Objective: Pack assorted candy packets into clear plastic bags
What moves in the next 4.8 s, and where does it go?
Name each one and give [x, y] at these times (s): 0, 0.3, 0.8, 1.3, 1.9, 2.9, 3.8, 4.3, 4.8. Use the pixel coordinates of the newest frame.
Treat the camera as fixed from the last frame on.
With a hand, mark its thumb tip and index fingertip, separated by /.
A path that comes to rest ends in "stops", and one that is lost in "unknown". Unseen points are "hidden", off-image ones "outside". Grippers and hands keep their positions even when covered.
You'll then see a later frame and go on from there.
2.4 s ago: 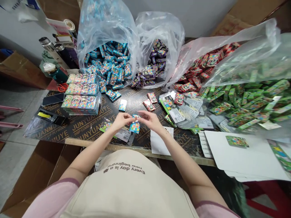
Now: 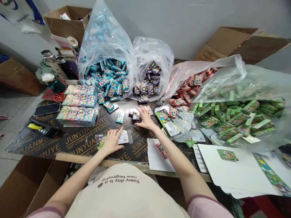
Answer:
clear plastic bag with green printed card: [115, 139] [116, 138] [119, 138] [115, 140] [115, 140] [118, 141] [117, 142] [117, 138] [128, 134]
purple candy packet: [136, 116] [138, 116] [135, 137] hidden hidden hidden hidden hidden hidden
red candy packet: [147, 120] [147, 120] [147, 120] [144, 132] [140, 134] hidden hidden hidden hidden
green candy packet: [166, 134] [166, 134] [166, 134] [166, 134] [166, 134] hidden [146, 129] [138, 133] hidden
left hand: [123, 146]/[123, 128] [124, 144]/[124, 125] [126, 144]/[125, 123] [125, 146]/[132, 133] [127, 144]/[131, 126] [129, 146]/[132, 139] [126, 147]/[130, 130] [124, 145]/[124, 129] [131, 133]/[123, 120]
right hand: [136, 122]/[137, 108] [138, 122]/[137, 109] [134, 145]/[132, 128] [150, 132]/[143, 124] [138, 140]/[139, 125] [161, 129]/[159, 129] [148, 135]/[142, 120] [140, 139]/[135, 125] [139, 127]/[143, 116]

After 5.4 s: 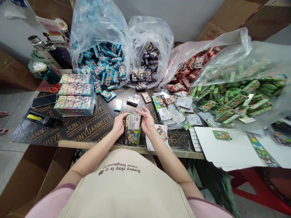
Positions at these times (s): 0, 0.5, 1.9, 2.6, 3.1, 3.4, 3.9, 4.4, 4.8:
clear plastic bag with green printed card: [133, 129] [135, 130] [138, 131] [137, 132] [128, 126] [124, 124] [132, 128] [132, 132] [132, 131]
left hand: [129, 113]/[129, 114] [131, 114]/[131, 113] [135, 118]/[138, 119] [138, 120]/[134, 120] [124, 116]/[125, 113] [124, 139]/[134, 129] [132, 122]/[134, 114] [133, 120]/[133, 117] [132, 123]/[134, 121]
right hand: [141, 111]/[143, 107] [141, 113]/[139, 113] [150, 124]/[149, 125] [136, 117]/[139, 118] [148, 124]/[148, 121] [149, 126]/[149, 128] [147, 119]/[148, 117] [138, 117]/[142, 113] [140, 123]/[140, 120]

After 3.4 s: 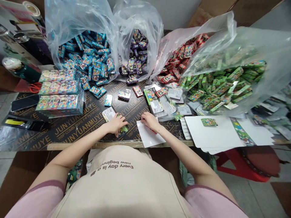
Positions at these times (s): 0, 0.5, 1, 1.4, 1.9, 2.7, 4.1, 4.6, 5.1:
clear plastic bag with green printed card: [115, 121] [121, 125] [121, 128] [121, 128] [122, 130] [119, 128] [65, 124] stops
left hand: [118, 135]/[127, 125] [123, 118]/[125, 109] [124, 116]/[124, 113] [122, 119]/[125, 117] [121, 119]/[125, 118] [124, 119]/[120, 120] [77, 130]/[76, 122] [109, 123]/[110, 119] [121, 120]/[122, 115]
right hand: [142, 120]/[142, 122] [139, 114]/[140, 111] [128, 112]/[132, 108] [131, 119]/[130, 115] [128, 108]/[133, 107] [123, 117]/[119, 110] [129, 118]/[129, 118] [151, 112]/[160, 103] [161, 109]/[160, 107]

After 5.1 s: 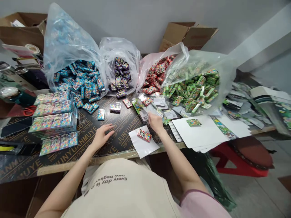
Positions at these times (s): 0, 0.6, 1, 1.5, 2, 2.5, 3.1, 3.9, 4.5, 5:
clear plastic bag with green printed card: [140, 110] [110, 136] [109, 138] [108, 135] [108, 132] [114, 124] [116, 133] [116, 138] [116, 138] [101, 140]
left hand: [114, 131]/[114, 126] [114, 130]/[120, 126] [114, 136]/[119, 129] [111, 128]/[114, 127] [108, 124]/[110, 128] [111, 130]/[112, 130] [113, 128]/[112, 123] [113, 127]/[113, 126] [116, 129]/[119, 127] [90, 139]/[85, 130]
right hand: [148, 116]/[147, 115] [115, 122]/[118, 115] [116, 136]/[114, 128] [115, 125]/[113, 113] [113, 125]/[111, 118] [116, 128]/[116, 123] [122, 118]/[119, 117] [120, 125]/[119, 124] [122, 127]/[119, 127] [102, 121]/[99, 109]

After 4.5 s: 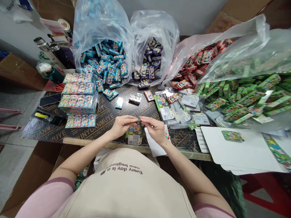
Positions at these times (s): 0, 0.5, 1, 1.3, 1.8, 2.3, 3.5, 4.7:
clear plastic bag with green printed card: [135, 132] [117, 128] [116, 122] [117, 121] [116, 120] [115, 122] [116, 120] [114, 123]
blue candy packet: [120, 103] [119, 103] [137, 112] [135, 119] hidden hidden hidden hidden
purple candy packet: [135, 100] [135, 100] [135, 100] [135, 100] [135, 100] [136, 106] [136, 119] hidden
red candy packet: [149, 96] [149, 96] [149, 96] [149, 96] [149, 96] [149, 96] [149, 96] [140, 116]
left hand: [136, 122]/[139, 120] [107, 124]/[103, 115] [127, 129]/[129, 112] [128, 127]/[128, 107] [127, 127]/[125, 107] [126, 128]/[131, 116] [129, 126]/[129, 106] [126, 127]/[126, 109]
right hand: [143, 121]/[139, 120] [120, 110]/[119, 97] [134, 121]/[137, 105] [135, 127]/[134, 113] [133, 112]/[135, 101] [139, 106]/[141, 95] [138, 125]/[133, 111] [138, 120]/[143, 104]

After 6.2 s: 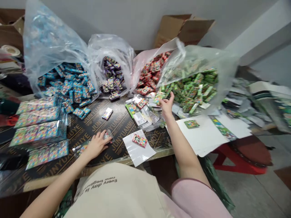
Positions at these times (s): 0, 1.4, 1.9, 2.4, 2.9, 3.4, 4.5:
clear plastic bag with green printed card: [92, 144] [90, 144] [90, 145] [91, 145] [106, 142] [107, 144] [108, 147]
green candy packet: [160, 97] [114, 125] [114, 125] [107, 137] hidden hidden hidden
left hand: [106, 144]/[112, 138] [105, 146]/[102, 129] [105, 146]/[101, 128] [104, 148]/[99, 127] [98, 131]/[102, 129] [100, 127]/[101, 128] [106, 130]/[105, 131]
right hand: [159, 101]/[168, 93] [107, 142]/[109, 141] [114, 131]/[114, 119] [110, 144]/[102, 131] [105, 120]/[108, 119] [111, 124]/[114, 118] [110, 128]/[111, 129]

